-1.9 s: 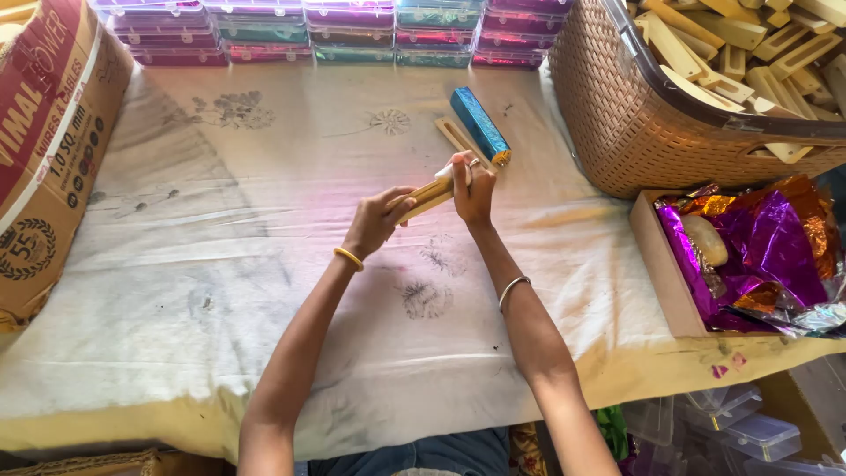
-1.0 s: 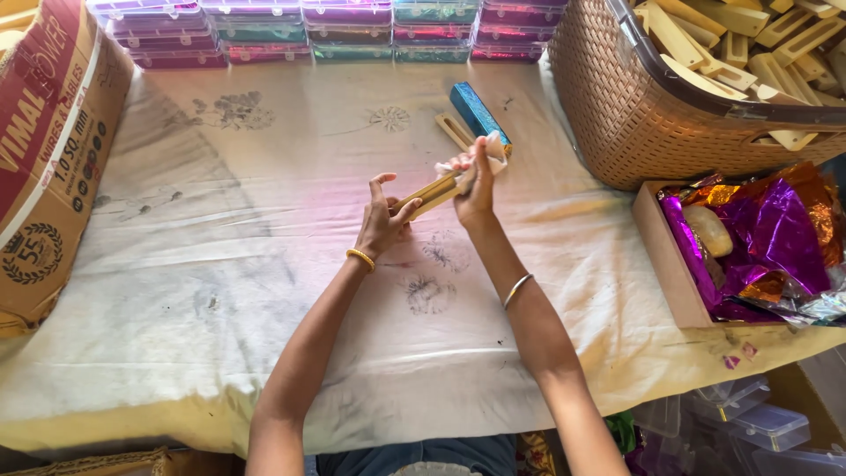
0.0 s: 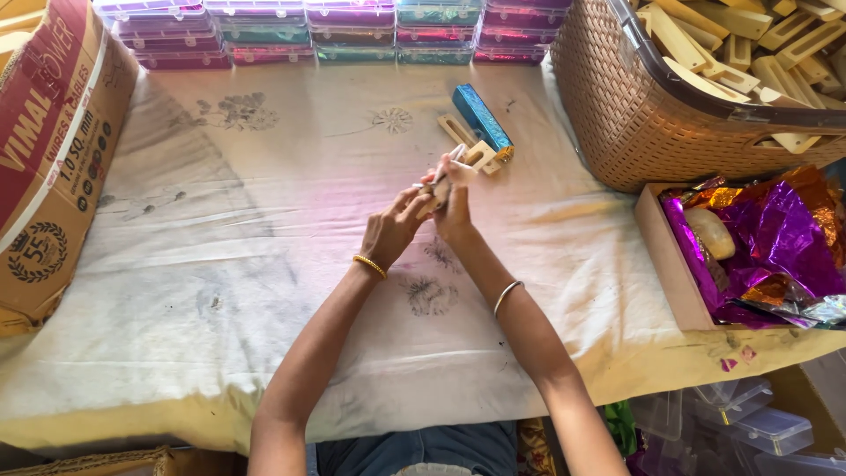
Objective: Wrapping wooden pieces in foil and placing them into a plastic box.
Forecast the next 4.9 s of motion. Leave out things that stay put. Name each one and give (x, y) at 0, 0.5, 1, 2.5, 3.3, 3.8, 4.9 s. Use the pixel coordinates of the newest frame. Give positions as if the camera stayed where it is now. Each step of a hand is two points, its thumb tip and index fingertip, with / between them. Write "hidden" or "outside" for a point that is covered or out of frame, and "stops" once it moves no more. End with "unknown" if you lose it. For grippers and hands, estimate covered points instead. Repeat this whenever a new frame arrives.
slotted wooden piece: (452, 176) (457, 188) (446, 183) (446, 174) (435, 168) (446, 166) (416, 188)
small white cloth: (452, 172) (481, 164) (485, 163) (453, 172) (428, 180) (432, 179) (416, 187)
left hand: (429, 214)/(428, 195) (432, 214)/(428, 185) (423, 206)/(421, 187) (412, 200)/(410, 179) (398, 202)/(397, 181) (417, 218)/(404, 184) (392, 185)/(389, 162)
right hand: (448, 160)/(440, 166) (512, 154)/(480, 154) (491, 149)/(484, 145) (458, 154)/(449, 164) (418, 165)/(418, 167) (423, 166)/(422, 165) (429, 181)/(429, 173)

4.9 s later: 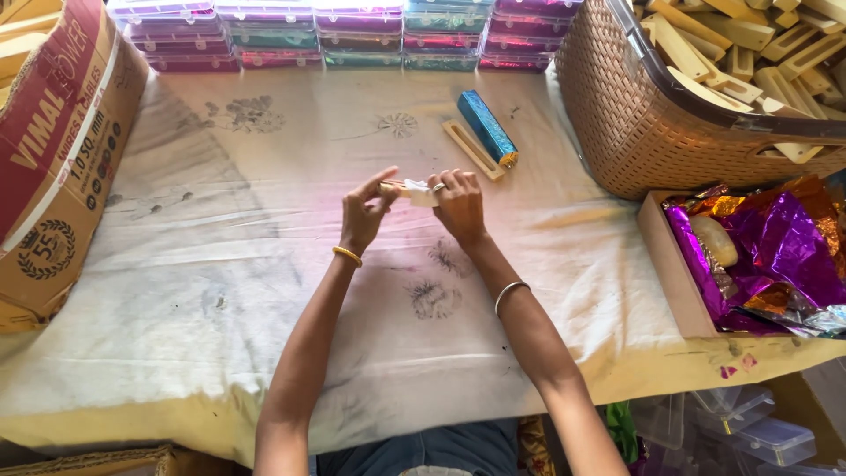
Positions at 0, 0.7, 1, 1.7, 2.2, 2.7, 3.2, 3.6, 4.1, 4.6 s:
slotted wooden piece: (420, 193) (424, 194) (432, 202) (419, 202) (390, 195) (390, 200) (422, 185) (417, 190) stops
small white cloth: (420, 192) (424, 195) (422, 201) (415, 203) (423, 192) (417, 206) (456, 163) (393, 203) (444, 174) (396, 191)
left hand: (396, 189)/(394, 167) (398, 189)/(397, 182) (405, 191)/(402, 205) (394, 181)/(397, 195) (343, 170)/(362, 193) (348, 169)/(362, 198) (403, 205)/(394, 190) (385, 211)/(381, 170) (399, 214)/(392, 183) (400, 211)/(365, 159)
right hand: (433, 186)/(433, 178) (436, 192)/(438, 182) (427, 200)/(430, 188) (416, 207)/(419, 184) (415, 190)/(422, 176) (411, 203)/(417, 191) (457, 160)/(465, 158) (392, 217)/(392, 194) (435, 186)/(436, 184) (390, 213)/(378, 185)

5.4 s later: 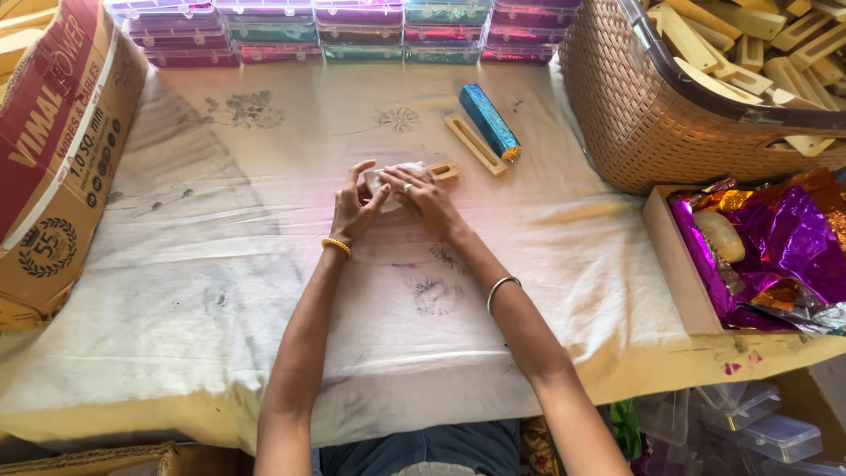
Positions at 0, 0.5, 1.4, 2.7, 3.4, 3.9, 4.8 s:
slotted wooden piece: (415, 181) (414, 178) (413, 182) (415, 175) (408, 172) (400, 165) (391, 165)
small white cloth: (397, 181) (389, 178) (407, 168) (439, 172) (429, 159) (418, 158) (432, 175)
left hand: (388, 187)/(371, 161) (391, 190)/(375, 160) (390, 185)/(388, 170) (387, 184)/(382, 165) (372, 173)/(369, 158) (356, 168)/(358, 155) (399, 183)/(398, 159)
right hand: (391, 194)/(379, 170) (396, 193)/(391, 167) (423, 179)/(433, 186) (449, 171)/(445, 162) (429, 171)/(435, 149) (421, 171)/(417, 144) (443, 167)/(433, 166)

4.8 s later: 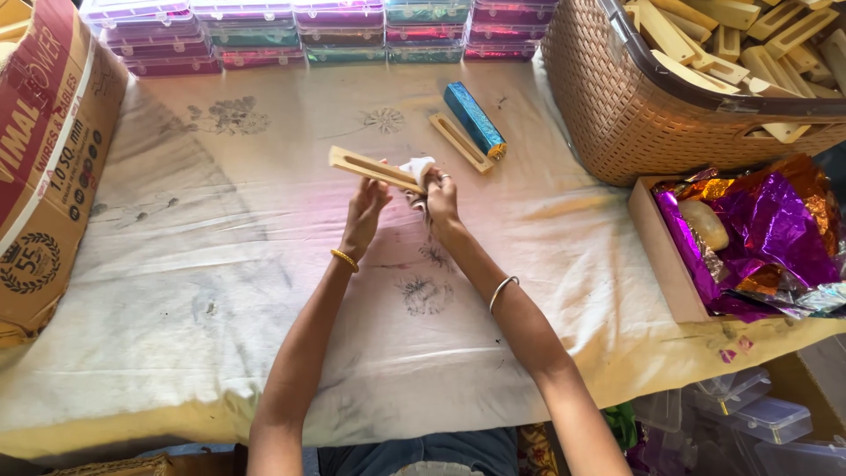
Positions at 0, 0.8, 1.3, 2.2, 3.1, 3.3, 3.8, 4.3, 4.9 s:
slotted wooden piece: (375, 169) (391, 200) (395, 206) (313, 172) (290, 189) stops
slotted wooden piece: (461, 143) (461, 143) (461, 143) (461, 143) (407, 162) (396, 180) stops
small white cloth: (418, 177) (399, 182) (411, 195) (447, 166) (419, 175) (418, 184) (422, 159) (419, 164) (433, 157)
left hand: (384, 187)/(383, 163) (397, 199)/(390, 197) (392, 210)/(387, 192) (325, 186)/(298, 161) (356, 198)/(345, 168) (365, 198)/(356, 169) (384, 203)/(367, 178) (382, 203)/(367, 179) (376, 202)/(368, 175)
right hand: (429, 169)/(419, 168) (401, 179)/(402, 162) (414, 172)/(425, 199) (448, 166)/(454, 152) (421, 180)/(419, 157) (425, 183)/(412, 173) (436, 151)/(444, 140) (412, 179)/(416, 155) (447, 156)/(451, 148)

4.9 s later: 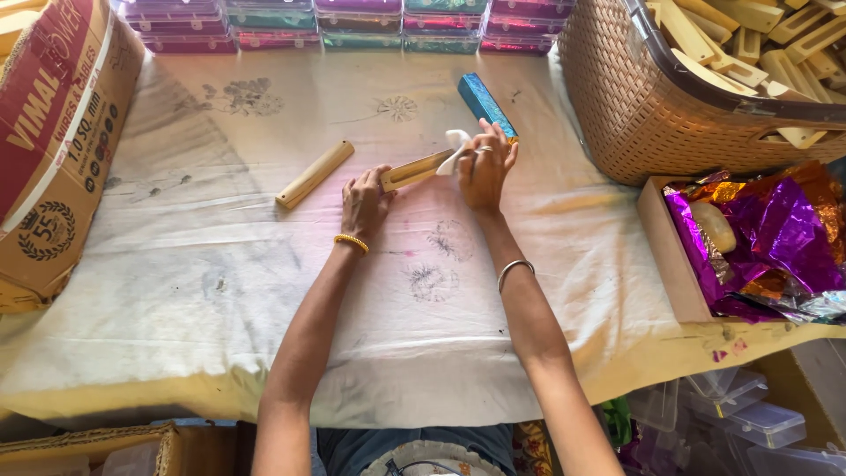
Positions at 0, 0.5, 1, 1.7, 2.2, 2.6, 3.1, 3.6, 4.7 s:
small white cloth: (455, 151) (443, 151) (431, 160) (425, 162) (396, 179) (444, 153) (461, 151) (443, 159) (429, 136)
right hand: (469, 150)/(474, 142) (436, 172)/(431, 164) (444, 166)/(436, 162) (432, 175)/(429, 164) (411, 175)/(406, 176) (441, 165)/(433, 162) (441, 162)/(439, 155) (432, 179)/(419, 172) (421, 165)/(429, 146)

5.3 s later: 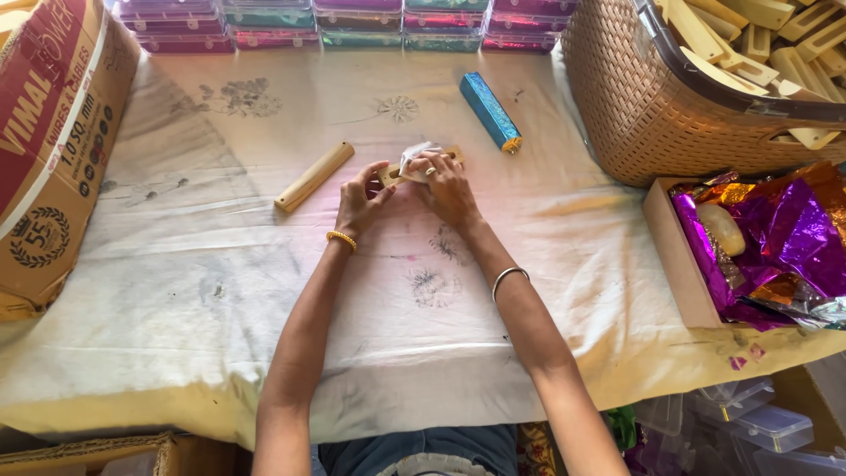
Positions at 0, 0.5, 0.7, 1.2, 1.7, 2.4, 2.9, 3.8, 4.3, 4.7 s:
small white cloth: (418, 159) (413, 164) (403, 165) (403, 162) (443, 159) (450, 162) (445, 162) (450, 173) (416, 173) (447, 166)
left hand: (395, 188)/(386, 160) (397, 192)/(387, 163) (392, 190)/(381, 159) (376, 169)/(385, 159) (372, 166)/(384, 169) (387, 176)/(385, 147) (385, 176)/(370, 136) (404, 186)/(394, 176) (404, 182)/(383, 162) (396, 185)/(388, 161)
right hand: (411, 183)/(414, 162) (405, 180)/(411, 168) (394, 188)/(382, 163) (384, 196)/(385, 161) (415, 180)/(442, 145) (449, 160)/(442, 146) (446, 163)/(427, 149) (456, 154)/(446, 144) (401, 182)/(391, 161) (442, 161)/(443, 152)

